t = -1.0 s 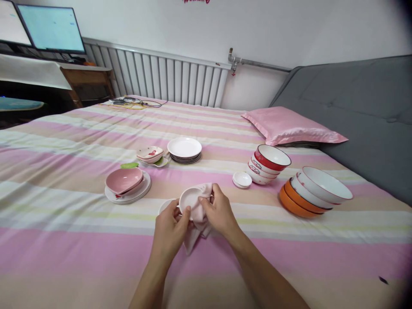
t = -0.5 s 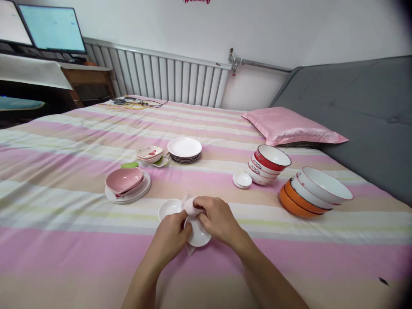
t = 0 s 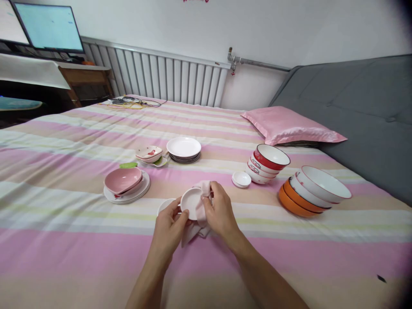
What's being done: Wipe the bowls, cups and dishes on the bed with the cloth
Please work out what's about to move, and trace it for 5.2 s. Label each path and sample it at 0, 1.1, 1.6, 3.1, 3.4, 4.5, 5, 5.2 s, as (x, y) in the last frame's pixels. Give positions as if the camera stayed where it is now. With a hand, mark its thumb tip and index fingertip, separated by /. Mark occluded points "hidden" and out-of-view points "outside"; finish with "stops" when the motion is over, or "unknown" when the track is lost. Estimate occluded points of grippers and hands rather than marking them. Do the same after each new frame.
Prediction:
pale pink cloth: (200, 219) (198, 223) (198, 219) (198, 225) (194, 226) (190, 208) (199, 221) (196, 218)
small white dish: (193, 203) (193, 207) (186, 209) (191, 208) (189, 204) (195, 223) (190, 202) (190, 192)
left hand: (192, 209)/(192, 196) (190, 207)/(191, 190) (182, 204)/(185, 193) (187, 213)/(193, 192) (186, 206)/(188, 191) (189, 216)/(194, 224) (187, 204)/(188, 190) (188, 201)/(182, 184)
right hand: (208, 199)/(205, 196) (204, 198)/(203, 197) (199, 200)/(191, 188) (205, 199)/(198, 196) (203, 200)/(200, 197) (198, 207)/(187, 209) (201, 193)/(197, 192) (198, 194)/(195, 198)

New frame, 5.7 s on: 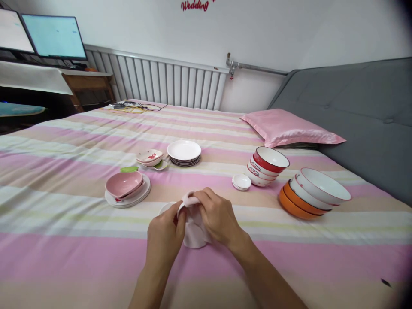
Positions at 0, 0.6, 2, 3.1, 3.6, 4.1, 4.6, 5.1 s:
pale pink cloth: (194, 223) (201, 224) (207, 223) (204, 229) (203, 234) (209, 235) (211, 221) (227, 214)
small white dish: (189, 211) (192, 198) (191, 200) (199, 198) (200, 200) (184, 193) (205, 184) (245, 176)
left hand: (186, 210)/(188, 202) (195, 206)/(196, 205) (194, 205)/(183, 195) (203, 211)/(191, 190) (205, 212)/(195, 192) (188, 202)/(176, 188) (191, 200)/(178, 187) (168, 197)/(159, 194)
right hand: (200, 203)/(189, 198) (204, 194)/(201, 202) (215, 195)/(217, 191) (206, 198)/(199, 198) (200, 203)/(192, 207) (205, 201)/(203, 210) (213, 188)/(215, 198) (246, 180)/(247, 180)

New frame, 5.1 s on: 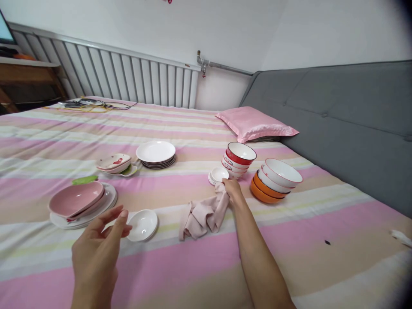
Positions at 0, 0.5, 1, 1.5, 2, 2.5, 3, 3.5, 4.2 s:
pale pink cloth: (205, 215) (205, 216) (194, 222) (188, 228) (188, 236) outside hidden outside outside
small white dish: (142, 224) (142, 224) (142, 224) (135, 230) (124, 223) (100, 284) outside outside outside
left hand: (130, 210)/(121, 208) (125, 214)/(117, 215) (136, 229)/(128, 229) (125, 231)/(123, 232) (114, 227)/(110, 227) (99, 295)/(89, 291) unknown
right hand: (221, 177)/(222, 178) (221, 177)/(221, 180) (195, 177)/(199, 190) (177, 199)/(178, 201) (176, 225)/(174, 226) (221, 263)/(217, 255) unknown

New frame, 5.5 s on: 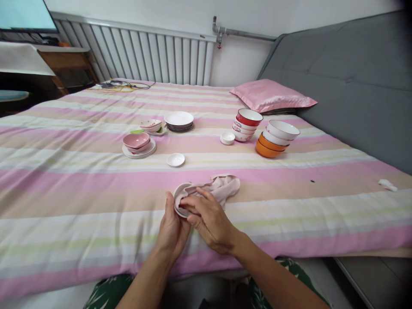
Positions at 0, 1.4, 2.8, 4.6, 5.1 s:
pale pink cloth: (216, 190) (215, 189) (210, 205) (220, 204) (207, 214)
small white dish: (185, 199) (184, 198) (192, 190) (212, 193) (202, 199)
left hand: (171, 191)/(191, 185) (172, 188)/(188, 180) (193, 197)/(187, 177) (211, 205)/(212, 200) (206, 206)/(206, 215)
right hand: (188, 216)/(179, 205) (178, 225)/(178, 194) (206, 186)/(206, 192) (226, 177)/(218, 186) (201, 190)/(203, 198)

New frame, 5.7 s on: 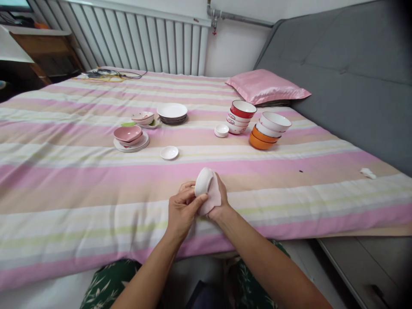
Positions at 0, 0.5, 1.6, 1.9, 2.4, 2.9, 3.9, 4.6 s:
pale pink cloth: (211, 197) (200, 207) (198, 206) (200, 208) (197, 209) (193, 209) (197, 207) (193, 207)
small white dish: (203, 183) (194, 190) (185, 174) (188, 184) (186, 181) (182, 176) (185, 185) (181, 176)
left hand: (205, 196)/(206, 193) (194, 198)/(198, 188) (185, 183)/(184, 176) (185, 192)/(184, 172) (185, 187)/(180, 175) (183, 184)/(178, 178) (185, 192)/(182, 176) (182, 185)/(178, 180)
right hand: (207, 168)/(200, 180) (197, 177)/(201, 188) (193, 180)/(193, 182) (191, 184)/(193, 187) (192, 180)/(191, 184) (188, 182)/(192, 187) (194, 179)/(197, 188) (191, 180)/(190, 185)

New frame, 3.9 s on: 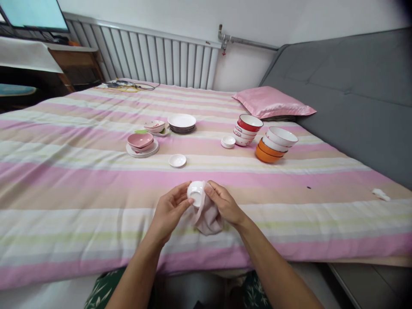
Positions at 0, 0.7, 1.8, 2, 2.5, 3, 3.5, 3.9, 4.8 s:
pale pink cloth: (207, 215) (203, 214) (199, 216) (197, 216) (196, 209) (196, 199) (198, 205) (204, 206) (197, 201)
small white dish: (196, 191) (193, 183) (189, 184) (185, 187) (183, 191) (179, 200) (172, 194) (182, 191) (183, 194)
left hand: (196, 198)/(193, 183) (194, 191)/(189, 186) (188, 189)/(188, 183) (184, 188)/(182, 174) (171, 185)/(181, 177) (173, 182)/(186, 184) (164, 180)/(176, 188) (172, 185)/(183, 193) (176, 186)/(192, 181)
right hand: (206, 186)/(208, 196) (202, 187)/(200, 192) (197, 195)/(197, 199) (196, 197)/(189, 196) (196, 200)/(185, 188) (189, 209)/(176, 198) (186, 215)/(170, 204) (177, 226)/(169, 200) (182, 211)/(190, 185)

